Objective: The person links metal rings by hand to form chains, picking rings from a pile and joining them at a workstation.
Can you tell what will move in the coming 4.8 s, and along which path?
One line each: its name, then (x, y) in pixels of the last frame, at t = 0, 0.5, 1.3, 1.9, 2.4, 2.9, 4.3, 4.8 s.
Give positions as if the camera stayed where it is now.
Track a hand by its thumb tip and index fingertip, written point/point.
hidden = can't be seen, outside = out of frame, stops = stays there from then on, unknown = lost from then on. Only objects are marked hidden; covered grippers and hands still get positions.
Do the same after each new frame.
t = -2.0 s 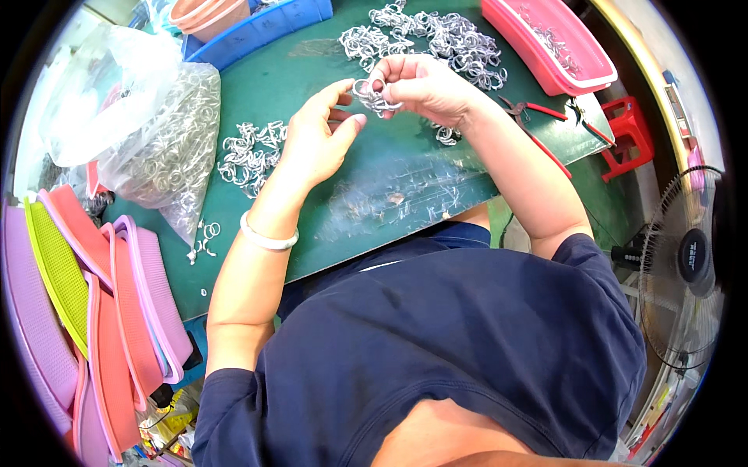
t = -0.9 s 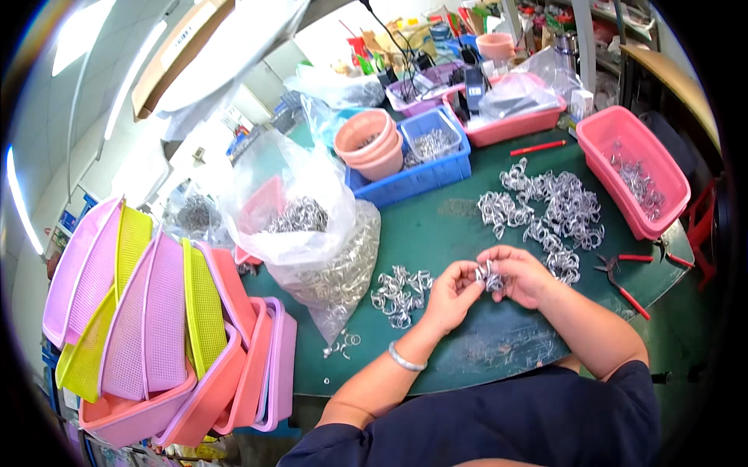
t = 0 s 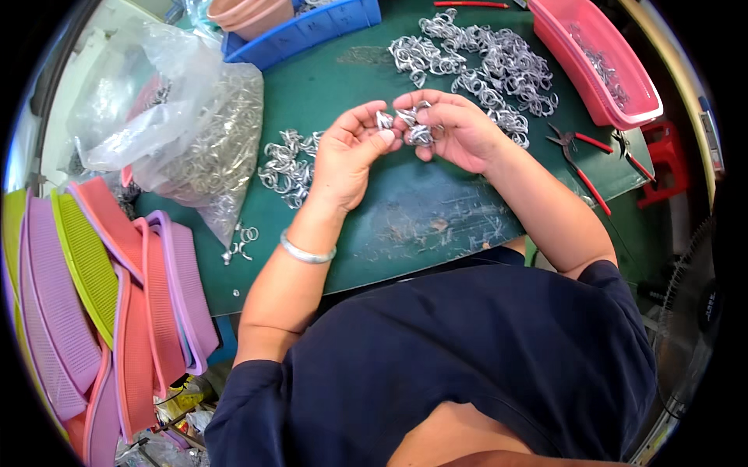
bunch of silver metal rings: (414, 125) (417, 133) (417, 142) (414, 139) (414, 134) (405, 143) (403, 130) (391, 122)
left hand: (388, 133)/(386, 106) (398, 138)/(392, 114) (368, 126)/(366, 124) (401, 140)/(401, 137) (369, 128)/(370, 129) (398, 138)/(397, 140) (393, 131)/(396, 131) (396, 131)/(381, 112)
right hand: (421, 114)/(403, 106) (419, 118)/(393, 111) (412, 151)/(386, 115) (409, 160)/(382, 106) (406, 155)/(391, 89) (399, 164)/(380, 102) (409, 144)/(393, 101) (403, 135)/(392, 120)

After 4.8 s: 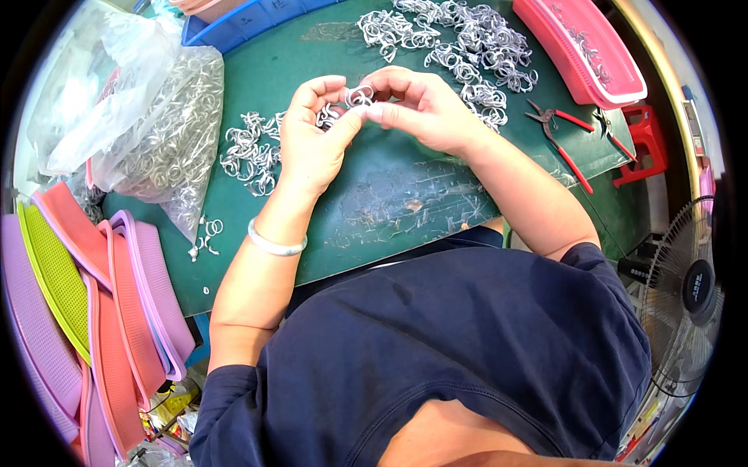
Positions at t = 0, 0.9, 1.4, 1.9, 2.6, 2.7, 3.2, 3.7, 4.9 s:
left hand: (365, 107)/(349, 87) (359, 106)/(357, 94) (347, 101)/(356, 104) (344, 101)/(353, 103) (351, 103)/(360, 102) (350, 102)/(359, 102) stops
right hand: (373, 111)/(361, 95) (377, 93)/(367, 84) (377, 100)/(370, 87) (383, 91)/(367, 88) (380, 106)/(369, 80) (379, 107)/(367, 79) (380, 99)/(363, 87) (377, 101)/(363, 93) (383, 89)/(372, 83)

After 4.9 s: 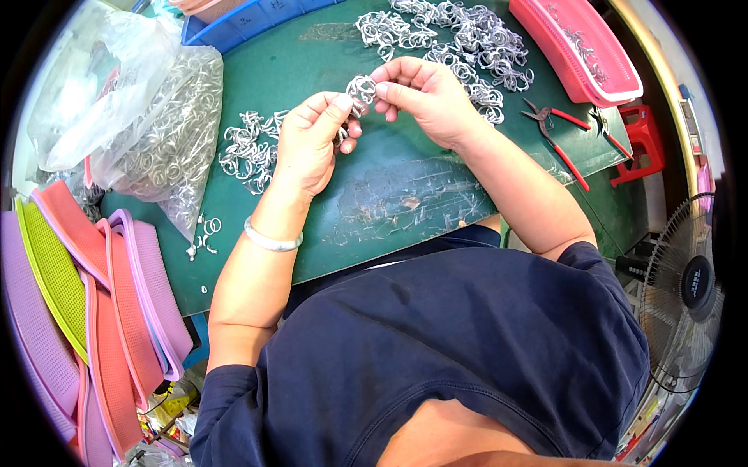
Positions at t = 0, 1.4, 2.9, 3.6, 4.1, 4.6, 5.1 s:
bunch of silver metal rings: (361, 90) (360, 85) (361, 86) (364, 107) (363, 95) (368, 100) (371, 105)
left hand: (343, 98)/(356, 105) (349, 104)/(352, 100) (345, 100)/(348, 97) (332, 92)/(336, 93) (323, 98)/(320, 90) (330, 108)/(337, 80) (353, 110)/(356, 106)
right hand: (380, 88)/(370, 82) (377, 90)/(374, 83) (379, 95)/(375, 70) (389, 83)/(377, 61) (386, 112)/(369, 97) (385, 104)/(368, 82) (381, 96)/(373, 83)

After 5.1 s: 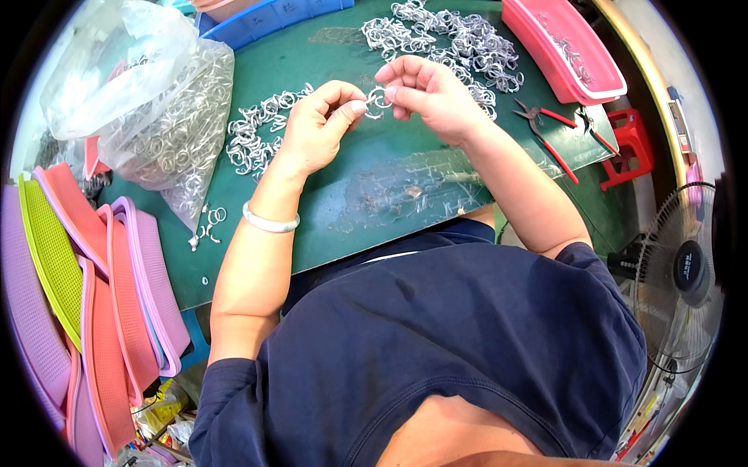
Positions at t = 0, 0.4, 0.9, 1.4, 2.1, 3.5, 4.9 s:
left hand: (360, 106)/(363, 103) (366, 105)/(366, 80) (355, 96)/(365, 77) (348, 92)/(362, 85) (362, 97)/(372, 86) (367, 109)/(362, 78) (370, 110)/(369, 102)
right hand: (386, 93)/(379, 82) (387, 88)/(378, 82) (385, 88)/(374, 81) (382, 93)/(375, 87) (382, 90)/(374, 85) (391, 89)/(385, 70) (399, 102)/(397, 95)

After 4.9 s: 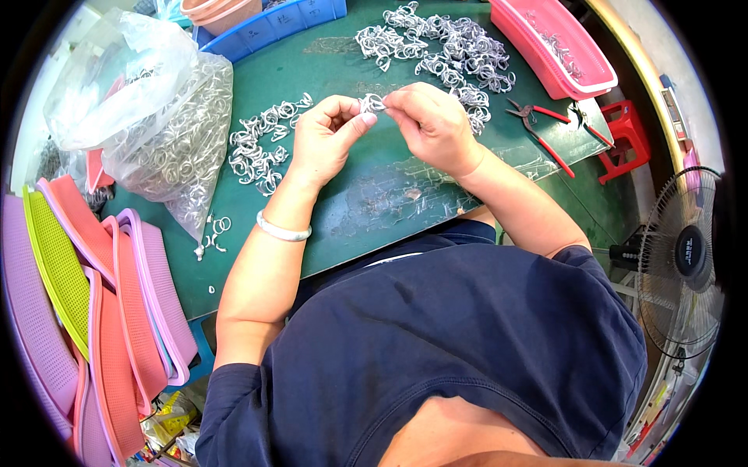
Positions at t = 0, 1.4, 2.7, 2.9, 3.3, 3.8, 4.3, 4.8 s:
bunch of silver metal rings: (372, 104) (371, 112) (381, 138) (385, 131) (381, 125) (381, 117) (375, 109) (375, 111)
left hand: (367, 117)/(366, 109) (358, 109)/(359, 104) (362, 134)/(367, 122) (368, 137)/(373, 120) (369, 124)/(372, 111) (364, 117)/(368, 111) (362, 110)/(365, 114) (357, 106)/(362, 93)
right hand: (395, 108)/(393, 101) (384, 122)/(372, 98) (388, 131)/(387, 127) (388, 120)/(384, 115) (386, 112)/(379, 110) (387, 108)/(382, 106) (386, 101)/(382, 96) (384, 100)/(379, 100)

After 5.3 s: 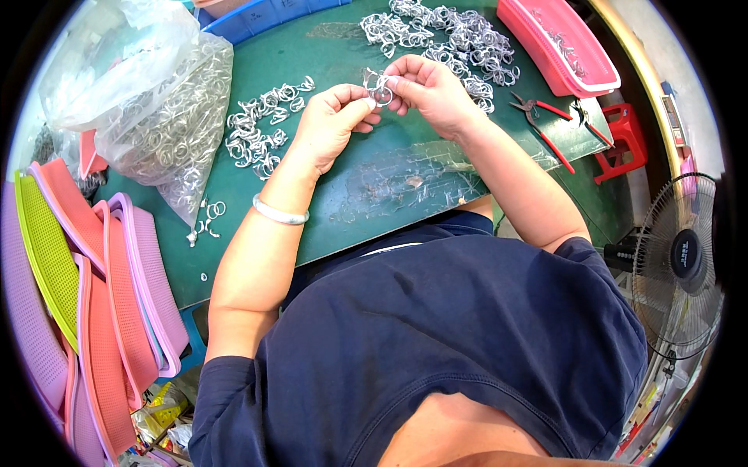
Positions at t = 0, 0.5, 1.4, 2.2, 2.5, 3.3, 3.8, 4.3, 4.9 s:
bunch of silver metal rings: (379, 86) (373, 84) (371, 86) (367, 85) (365, 83) (370, 85) (364, 83) (357, 87) (354, 85)
left hand: (370, 99)/(376, 98) (364, 98)/(366, 100) (360, 97)/(358, 101) (356, 92)/(356, 95) (354, 91)/(356, 93) (360, 91)/(362, 86) (354, 91)/(360, 85) (368, 97)/(363, 79) (364, 93)/(358, 69)

